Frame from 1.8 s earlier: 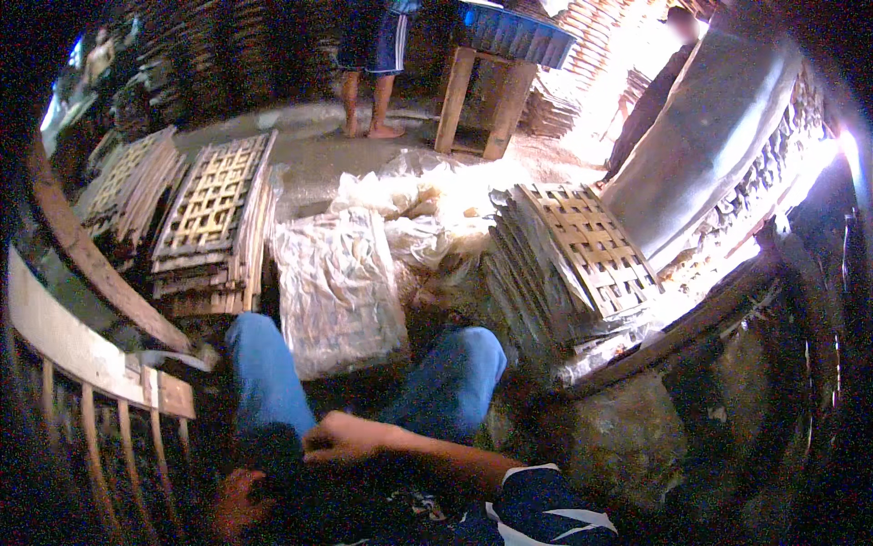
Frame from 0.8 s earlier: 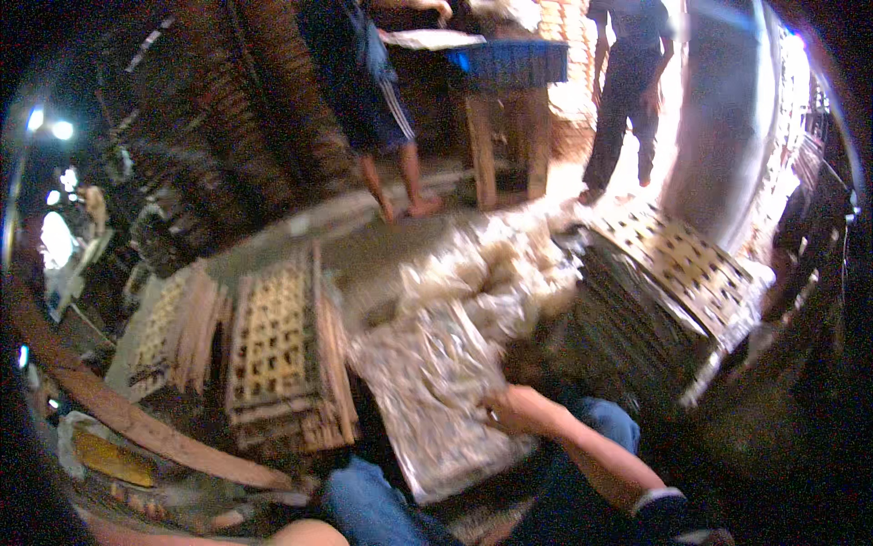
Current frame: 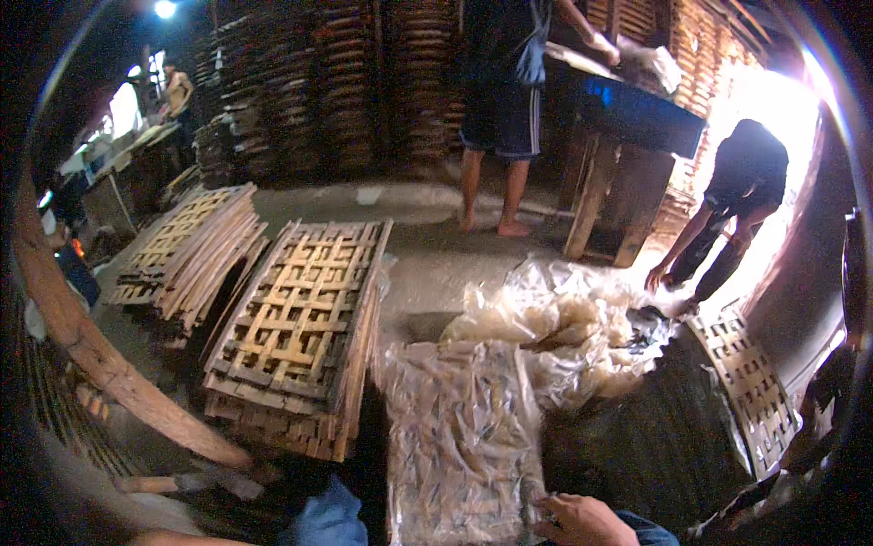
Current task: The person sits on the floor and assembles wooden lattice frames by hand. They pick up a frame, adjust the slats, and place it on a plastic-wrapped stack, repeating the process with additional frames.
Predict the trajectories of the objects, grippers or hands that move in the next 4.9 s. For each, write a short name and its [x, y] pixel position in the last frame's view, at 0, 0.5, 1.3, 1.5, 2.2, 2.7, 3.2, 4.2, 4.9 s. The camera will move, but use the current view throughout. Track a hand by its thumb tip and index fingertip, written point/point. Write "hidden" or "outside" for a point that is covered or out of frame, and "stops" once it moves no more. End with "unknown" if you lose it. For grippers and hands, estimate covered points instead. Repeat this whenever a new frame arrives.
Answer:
left hand: [404, 505]/[381, 464] [417, 530]/[395, 487] [418, 417]/[416, 397] [426, 450]/[418, 429] [443, 512]/[426, 486] stops
right hand: [540, 526]/[544, 509] [526, 533]/[536, 519] [552, 508]/[557, 485] [510, 508]/[518, 478] [550, 444]/[565, 422] [522, 411]/[527, 390] [402, 458]/[383, 436] [419, 398]/[417, 374] [422, 373]/[419, 349]

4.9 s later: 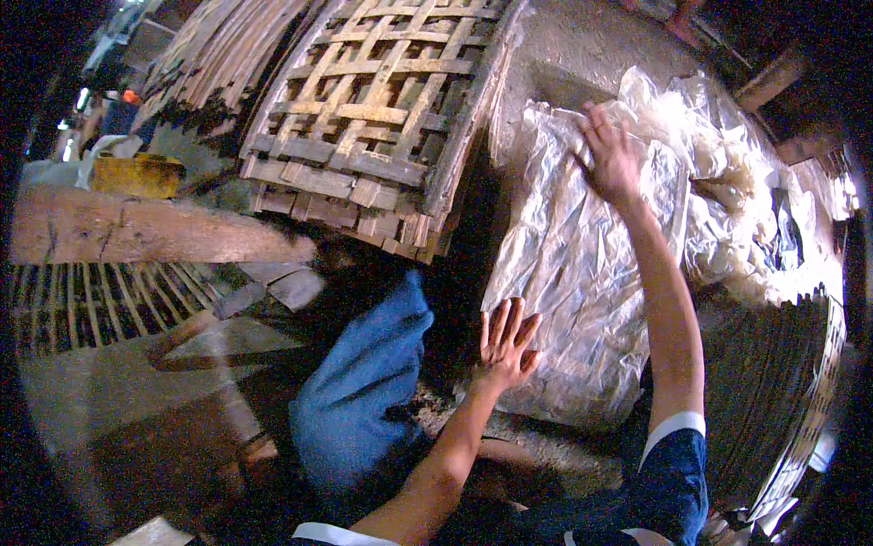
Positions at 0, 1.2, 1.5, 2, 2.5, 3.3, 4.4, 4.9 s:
woven bamboo lattice frame: [382, 85] [382, 85] [382, 85] [382, 85] [382, 85] [382, 85] [393, 43] [385, 10]
left hand: [538, 352]/[537, 313] [541, 352]/[542, 313] [539, 351]/[539, 313] [533, 314]/[530, 289] [476, 265]/[458, 248] [473, 316]/[453, 283] [461, 178]/[450, 129] [447, 109]/[424, 60]
right hand: [574, 155]/[578, 122] [552, 204]/[543, 175] [567, 182]/[577, 148] [694, 398]/[713, 369] [674, 412]/[685, 393] [653, 397]/[667, 374] [626, 394]/[645, 357] [642, 415]/[658, 385]

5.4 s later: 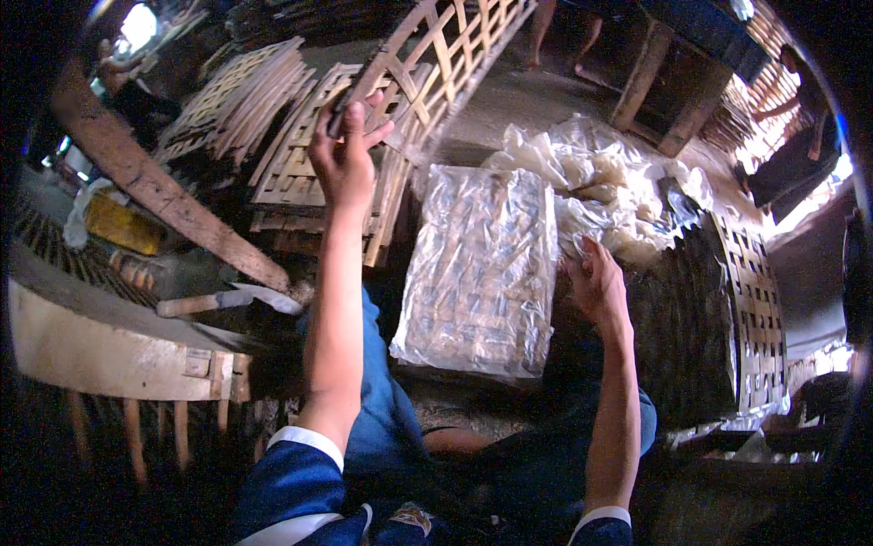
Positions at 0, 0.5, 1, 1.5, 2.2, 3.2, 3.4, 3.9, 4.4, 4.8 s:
woven bamboo lattice frame: [443, 48] [591, 214] [616, 278] [624, 263] [673, 245] [717, 265] [704, 323] [589, 254] [563, 270] [582, 288]
left hand: [352, 102]/[362, 89] [448, 169]/[476, 176] [535, 217]/[545, 228] [528, 201]/[543, 198] [519, 300]/[515, 268] [560, 207]/[579, 220] [460, 171]/[512, 204] [513, 233]/[522, 226] [517, 270]/[524, 248] [533, 296]/[541, 279]
right hand: [572, 265]/[586, 239] [582, 253]/[610, 220] [615, 255]/[632, 225] [638, 260]/[646, 246] [718, 265]/[738, 271] [700, 272]/[713, 275] [607, 307]/[612, 294] [581, 326]/[582, 305] [552, 339]/[553, 316] [558, 307]/[569, 296]

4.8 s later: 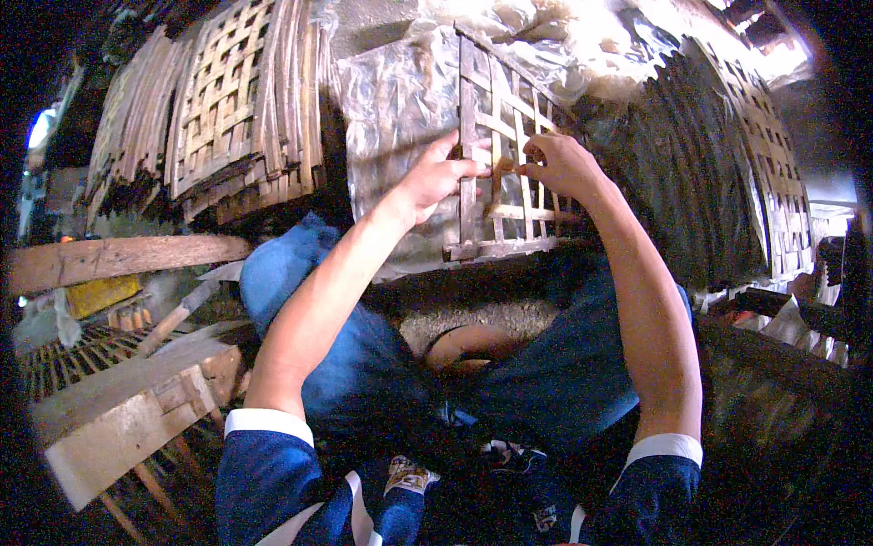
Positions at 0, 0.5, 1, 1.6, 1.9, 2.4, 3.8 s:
woven bamboo lattice frame: [516, 147] [512, 148] [507, 144] [504, 153] [500, 155] [503, 155] outside
left hand: [483, 168]/[490, 144] [475, 154]/[475, 137] [475, 155]/[477, 135] [484, 162]/[481, 143] [481, 164]/[478, 144] [480, 164]/[473, 151] [241, 76]/[264, 50]
right hand: [524, 171]/[535, 154] [527, 225]/[520, 212] [525, 241]/[518, 229] [527, 238]/[538, 225] [525, 237]/[532, 225] [597, 144]/[601, 149] [708, 62]/[677, 46]

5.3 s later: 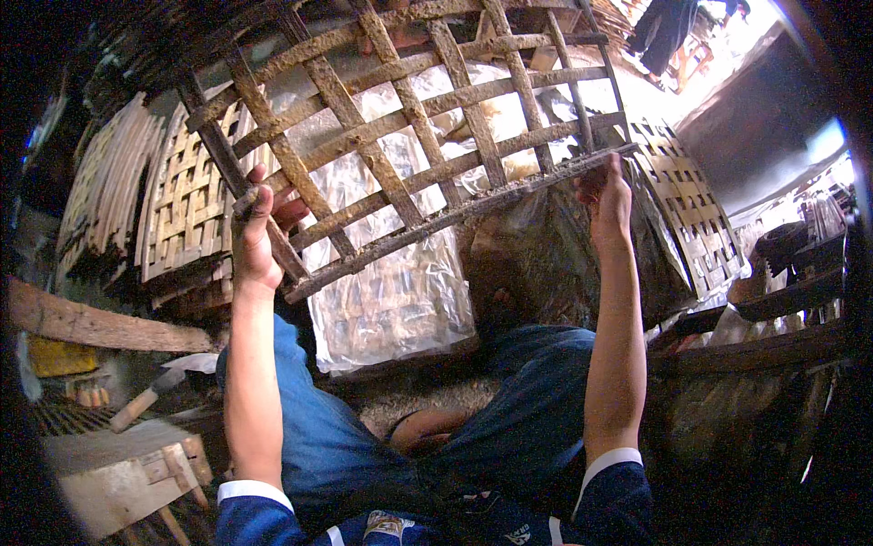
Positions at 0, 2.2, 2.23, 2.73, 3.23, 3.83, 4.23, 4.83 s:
woven bamboo lattice frame: [416, 123] [434, 140] [433, 141] [429, 163] [378, 150] [417, 141] [411, 148] [437, 139]
left hand: [263, 189]/[262, 166] [340, 201]/[340, 175] [341, 200]/[342, 171] [339, 195]/[364, 203] [310, 188]/[329, 182] [350, 206]/[366, 194] [345, 214]/[360, 202] [370, 223]/[377, 208]
right hand: [602, 157]/[585, 163] [479, 167]/[478, 161] [483, 165]/[480, 160] [561, 143]/[560, 138] [533, 165]/[533, 151] [459, 153]/[458, 165] [460, 157]/[459, 168] [471, 161]/[469, 171]

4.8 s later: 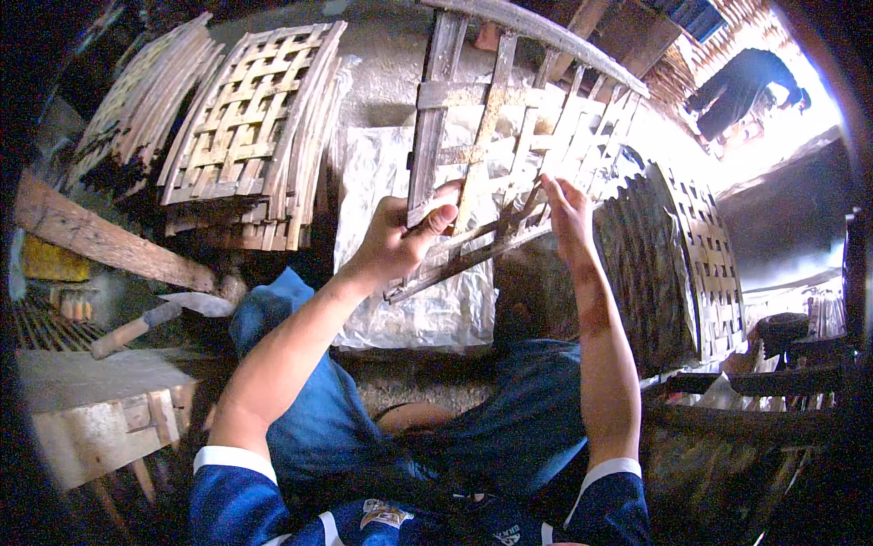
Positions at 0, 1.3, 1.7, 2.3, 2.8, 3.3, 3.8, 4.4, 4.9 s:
woven bamboo lattice frame: [525, 147] [511, 143] [486, 159] [476, 155] [486, 145] [472, 141] [482, 146] [473, 135] [479, 116]
left hand: [451, 211]/[456, 196] [436, 192]/[448, 185] [414, 172]/[431, 174] [410, 170]/[428, 176] [438, 184]/[447, 182] [426, 179]/[433, 173] [433, 190]/[443, 184] [412, 160]/[426, 164] [419, 170]/[430, 164]
right hand: [544, 177]/[538, 185] [547, 176]/[547, 186] [559, 179]/[561, 181] [620, 196]/[608, 215] [511, 185]/[520, 163] [478, 180]/[487, 167] [484, 188]/[496, 191] [601, 212]/[605, 209] [500, 182]/[510, 167]

